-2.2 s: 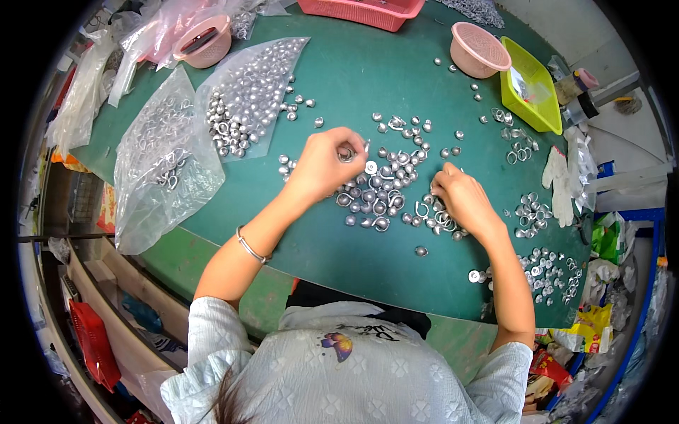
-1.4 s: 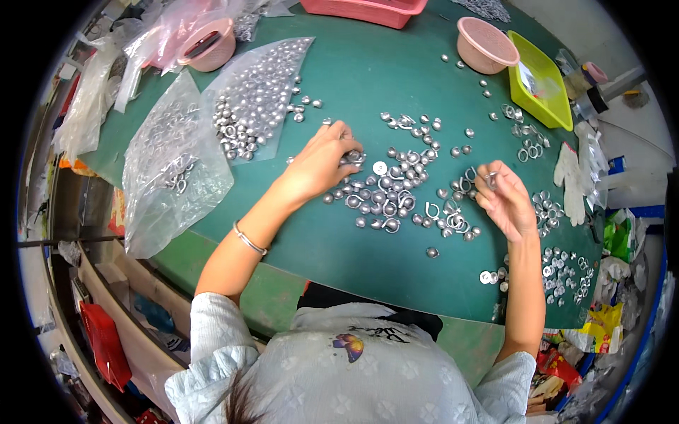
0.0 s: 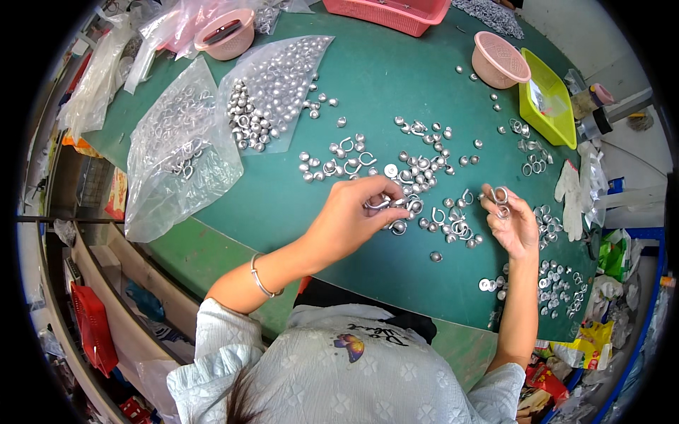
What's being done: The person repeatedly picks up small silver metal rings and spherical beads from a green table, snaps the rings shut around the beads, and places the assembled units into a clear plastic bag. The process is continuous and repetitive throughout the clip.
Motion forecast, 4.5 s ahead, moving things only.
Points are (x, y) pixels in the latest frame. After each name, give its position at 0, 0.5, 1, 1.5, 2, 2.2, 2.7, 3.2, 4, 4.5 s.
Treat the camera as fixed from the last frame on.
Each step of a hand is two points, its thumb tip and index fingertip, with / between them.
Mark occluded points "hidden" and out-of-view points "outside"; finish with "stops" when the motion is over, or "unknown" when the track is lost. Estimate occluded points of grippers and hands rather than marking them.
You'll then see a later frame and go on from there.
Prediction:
silver ring with bead ends: (382, 202) (411, 199) (413, 229) (412, 255) (416, 263) (402, 284) (399, 296) (401, 289) hidden hidden
bunch of silver rings and beads: (499, 199) (436, 220) (436, 248) (434, 271) (436, 284) (421, 307) (418, 309) hidden hidden hidden
left hand: (400, 215)/(396, 200) (404, 194)/(411, 197) (411, 233)/(410, 226) (413, 251)/(405, 252) (408, 268)/(403, 268) (407, 288)/(410, 271) (400, 306)/(399, 283) (391, 295)/(373, 280) (374, 237)/(381, 249) (387, 253)/(402, 246)
right hand: (509, 195)/(500, 195) (416, 216)/(410, 203) (412, 242)/(409, 237) (411, 265)/(412, 263) (412, 280)/(415, 278) (414, 280)/(404, 301) (405, 282)/(402, 311) (404, 280)/(405, 294) (431, 235)/(438, 222) (441, 216)/(446, 213)

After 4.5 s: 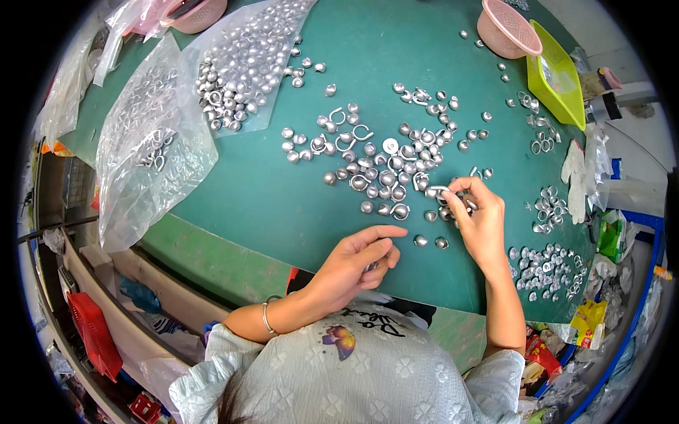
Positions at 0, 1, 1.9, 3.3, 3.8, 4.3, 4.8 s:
bunch of silver rings and beads: hidden (456, 264) (445, 314) (418, 291) (426, 294) (435, 296) (436, 326)
silver ring with bead ends: (437, 193) (423, 253) (411, 298) (382, 276) (376, 292) (391, 290) (398, 313)
left hand: (389, 242)/(404, 233) (422, 262)/(424, 249) (410, 300)/(404, 294) (378, 281)/(380, 290) (382, 298)/(384, 286) (374, 276)/(380, 307) (394, 316)/(394, 309)
right hand: (447, 198)/(453, 194) (431, 248)/(432, 246) (425, 296)/(429, 295) (390, 284)/(395, 280) (387, 300)/(400, 296) (402, 292)/(421, 283) (403, 320)/(408, 321)

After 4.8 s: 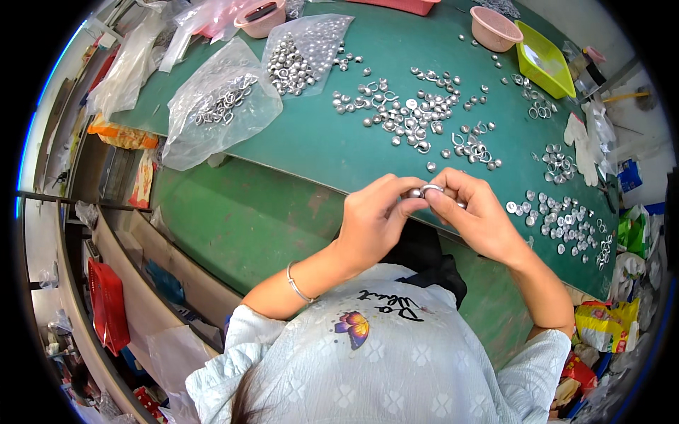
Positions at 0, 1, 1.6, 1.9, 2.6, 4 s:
bunch of silver rings and beads: (460, 205) hidden (473, 170) (411, 119) hidden hidden
silver ring with bead ends: (424, 191) (403, 225) hidden hidden (264, 136) hidden
left hand: (422, 199)/(420, 182) (411, 234)/(410, 228) (390, 156)/(385, 134) (321, 123)/(319, 113) (261, 117)/(271, 111) (227, 124)/(210, 125)
right hand: (429, 194)/(435, 206) (446, 194)/(439, 216) (474, 140)/(467, 153) (398, 99)/(387, 96) (295, 82)/(298, 77) (465, 167)/(469, 155)

